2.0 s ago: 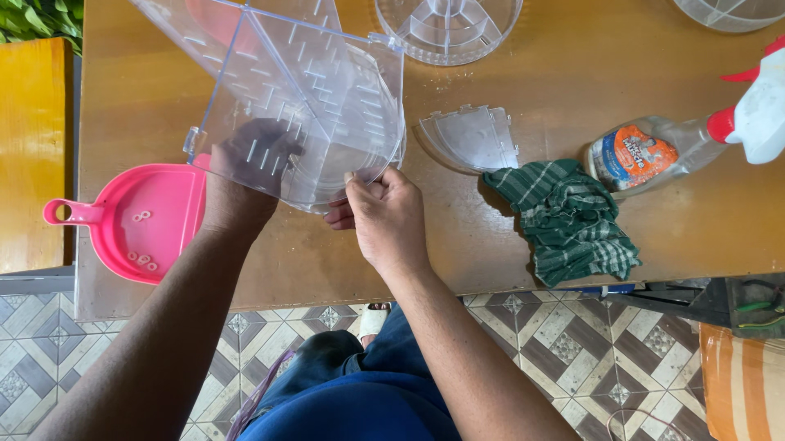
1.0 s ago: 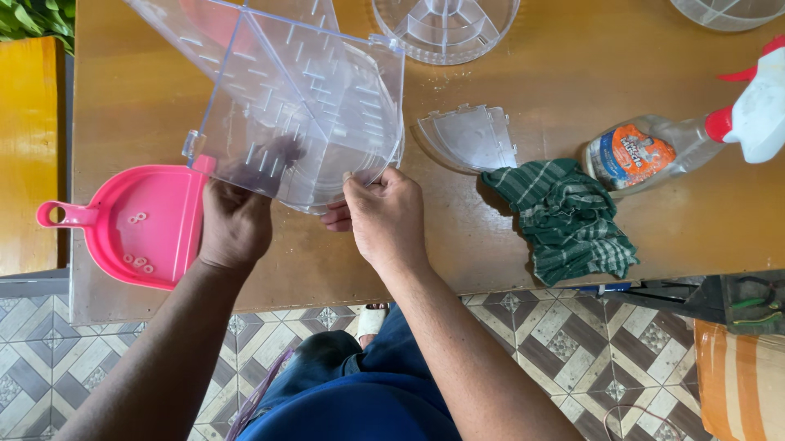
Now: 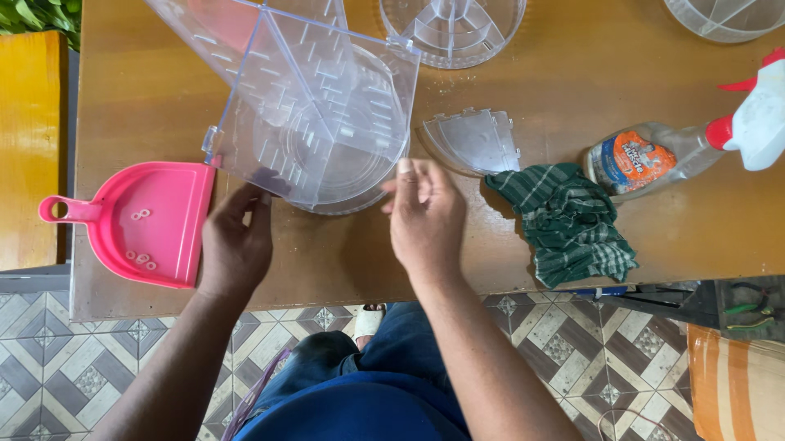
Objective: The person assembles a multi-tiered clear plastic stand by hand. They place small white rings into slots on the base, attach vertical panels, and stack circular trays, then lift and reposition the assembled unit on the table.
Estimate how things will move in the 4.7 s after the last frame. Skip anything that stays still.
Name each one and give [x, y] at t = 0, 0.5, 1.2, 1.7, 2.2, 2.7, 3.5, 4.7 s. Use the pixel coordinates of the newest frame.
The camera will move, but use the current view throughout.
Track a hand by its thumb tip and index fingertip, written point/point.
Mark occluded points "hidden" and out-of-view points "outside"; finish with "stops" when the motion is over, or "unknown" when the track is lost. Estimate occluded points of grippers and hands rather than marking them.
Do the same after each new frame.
clear plastic stand with crossed vertical panels: [319, 108] [331, 110] [352, 113] [350, 115] [343, 130] stops
clear quarter-circle shelf: [473, 142] [475, 135] [496, 208] [332, 232] [345, 205] [349, 197] [351, 187] [355, 186]
clear quarter-circle shelf: [352, 169] [378, 150] hidden hidden hidden hidden hidden hidden
left hand: [268, 194]/[276, 185] [319, 219]/[318, 214] [343, 228]/[342, 205] [285, 198]/[287, 178] [298, 229]/[291, 198] [302, 229]/[300, 202] [191, 229]/[189, 221] [287, 180]/[294, 169]
right hand: [399, 164]/[393, 169] [466, 172]/[472, 163] [491, 256]/[509, 237] [341, 282]/[352, 263] [345, 251]/[357, 237] [340, 243]/[353, 230] [407, 241]/[416, 223] [368, 201]/[356, 216]

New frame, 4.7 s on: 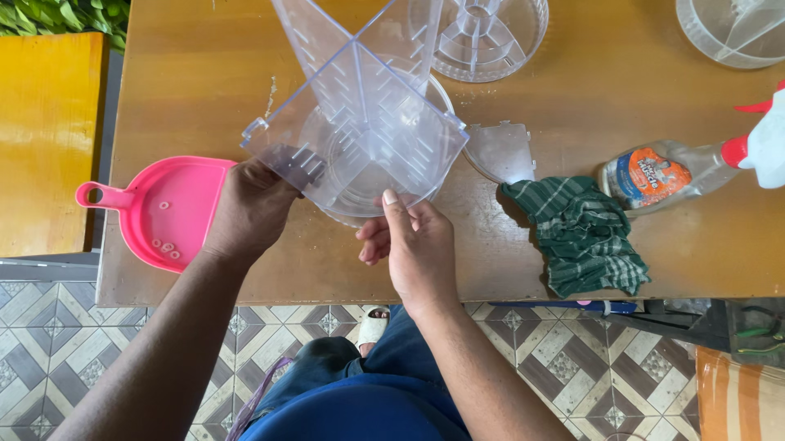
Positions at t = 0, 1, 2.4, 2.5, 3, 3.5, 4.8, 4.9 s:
clear plastic stand with crossed vertical panels: [368, 125] [363, 124] [363, 110] [360, 113] [350, 118] [356, 117] [348, 129] [348, 128]
clear quarter-circle shelf: [374, 181] [370, 184] [409, 131] [404, 128] [382, 83] hidden hidden hidden
clear quarter-circle shelf: [500, 152] [500, 152] [494, 143] [491, 143] [520, 112] [486, 240] [369, 205] [369, 204]
left hand: [311, 171]/[319, 162] [306, 190]/[302, 180] [324, 222]/[320, 190] [332, 221]/[327, 203] [379, 225]/[370, 225] [278, 196]/[262, 167] [302, 218]/[298, 220] [303, 217]/[297, 221]
right hand: [389, 193]/[375, 209] [385, 191]/[371, 207] [481, 178]/[491, 161] [482, 180]/[488, 169] [509, 152]/[515, 145] [490, 285]/[493, 273] [369, 237]/[375, 226] [371, 236]/[377, 225]

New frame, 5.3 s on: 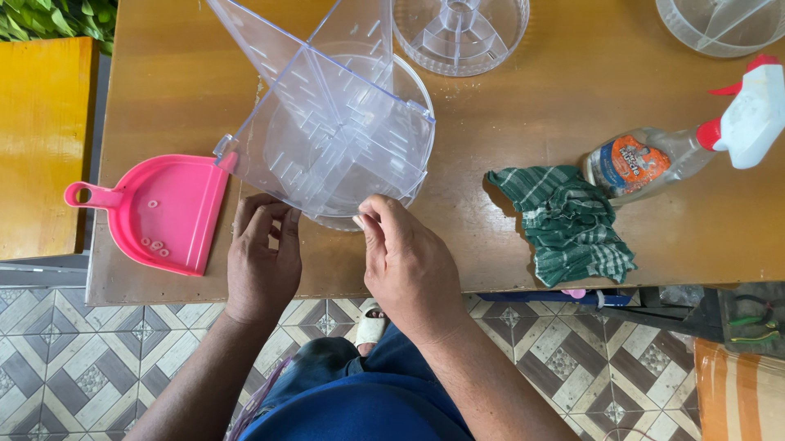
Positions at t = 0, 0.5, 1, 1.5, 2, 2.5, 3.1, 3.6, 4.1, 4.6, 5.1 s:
clear plastic stand with crossed vertical panels: [335, 123] [339, 121] [342, 121] [341, 120] [342, 122] [341, 119] [343, 119] [344, 119] [346, 121] [346, 121] [350, 116]
clear quarter-circle shelf: [358, 186] [363, 182] [366, 180] [367, 178] [366, 179] [368, 179] [368, 179] [367, 180] [370, 181] [375, 173] [368, 170]
left hand: [296, 213]/[292, 216] [304, 219]/[291, 177] [184, 214]/[180, 207] [150, 202]/[143, 212] [260, 170]/[266, 164] [302, 154]/[311, 149] [280, 183]/[295, 174] [301, 208]/[294, 183] [305, 233]/[297, 195] [300, 248]/[279, 201] [308, 209]/[303, 187]
right hand: [361, 222]/[368, 208] [366, 214]/[366, 191] [369, 210]/[369, 189] [367, 209]/[367, 188] [366, 210]/[366, 191] [369, 209]/[369, 191] [369, 211]/[369, 190] [374, 209]/[372, 190] [405, 221]/[425, 188] [417, 193]/[418, 181] [400, 175]/[388, 183]

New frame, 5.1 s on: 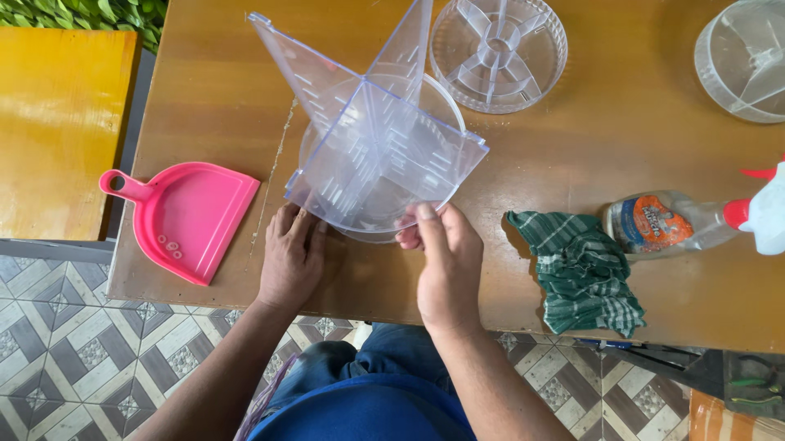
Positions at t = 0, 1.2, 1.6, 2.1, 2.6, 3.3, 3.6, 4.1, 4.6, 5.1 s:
clear quarter-circle shelf: [386, 202] [402, 192] hidden hidden hidden hidden hidden hidden hidden hidden
round clear tray with dividers: [497, 54] [497, 54] [493, 54] [494, 54] [520, 30] [395, 37] [386, 57] [380, 56] [380, 64] [386, 62]
left hand: [321, 226]/[319, 203] [334, 253]/[327, 230] [342, 255]/[324, 220] [338, 261]/[320, 215] [344, 263]/[316, 219] [214, 127]/[226, 101] [232, 110]/[243, 83] [255, 163]/[279, 137] [263, 176]/[285, 161] [265, 186]/[308, 185]
right hand: [417, 212]/[404, 216] [433, 216]/[445, 192] [526, 111]/[539, 99] [526, 103]/[534, 104] [556, 84]/[570, 67] [544, 6]/outside [521, 32]/[530, 27] [514, 61]/[523, 58] [511, 72]/[518, 69] [519, 68]/[512, 58]

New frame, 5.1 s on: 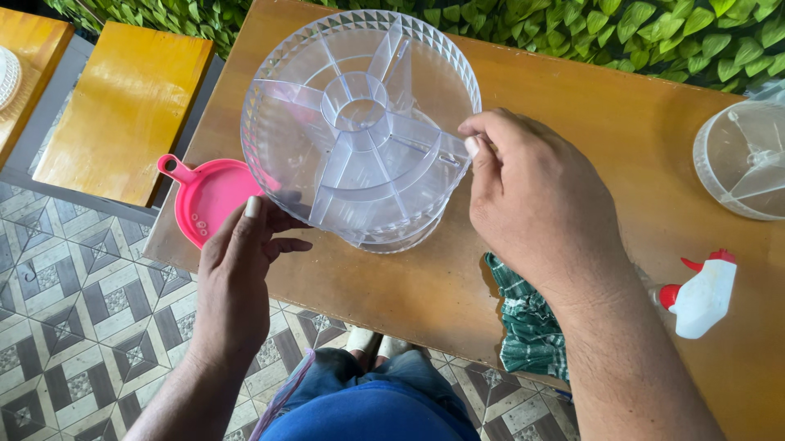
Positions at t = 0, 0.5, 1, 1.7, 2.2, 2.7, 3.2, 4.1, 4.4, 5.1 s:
pink dustpan: [213, 200] [213, 200] [213, 200] [213, 200] [204, 218] [213, 220] [208, 228] [151, 284] stops
green checked cloth: [527, 321] [527, 321] [527, 321] [527, 321] [537, 324] [546, 311] [548, 309] [500, 344] stops
small white ring: hidden hidden hidden hidden hidden hidden hidden [304, 195] [422, 185] hidden
left hand: [251, 202]/[293, 204] [333, 251]/[335, 233] [346, 276]/[332, 236] [238, 259]/[229, 241] [204, 246]/[206, 237] [206, 237]/[201, 236] [209, 242]/[203, 236] [297, 204]/[285, 191] [406, 195]/[397, 172] [422, 205]/[452, 142]
right hand: [470, 146]/[471, 135] [465, 202]/[480, 145] [403, 290]/[415, 251] [425, 296]/[440, 265] [503, 334]/[526, 312] [492, 308]/[520, 288] [492, 306]/[519, 287] [433, 270]/[442, 264] [424, 203]/[441, 193] [480, 192]/[474, 191]

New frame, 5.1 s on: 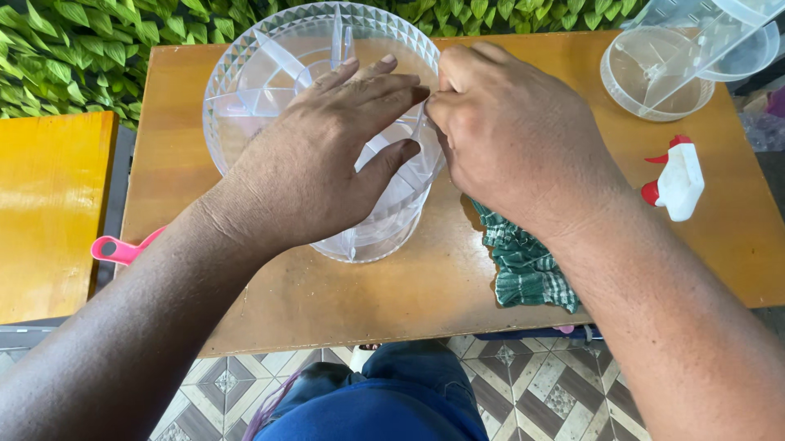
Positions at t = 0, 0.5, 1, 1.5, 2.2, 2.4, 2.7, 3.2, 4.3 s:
clear plastic stand with crossed vertical panels: [362, 208] [362, 208] [362, 208] [362, 208] [362, 208] [362, 208] [362, 208] [362, 208] [345, 179]
round clear tray with dividers: [325, 110] [329, 111] [331, 105] [331, 105] [331, 105] [331, 105] [331, 105] [331, 105] [343, 107]
left hand: [409, 157]/[416, 91] [406, 152]/[416, 86] [343, 140]/[321, 38] [349, 144]/[325, 44] [352, 145]/[325, 45] [353, 143]/[326, 44] [348, 143]/[323, 46] [352, 139]/[321, 38] [316, 265]/[299, 221]
right hand: [454, 128]/[448, 130] [451, 126]/[446, 120] [450, 127]/[467, 128] [448, 129]/[443, 120] [457, 130]/[474, 133] [459, 130]/[461, 129] [450, 145]/[466, 136] [456, 135]/[458, 128] [378, 262]/[381, 250]

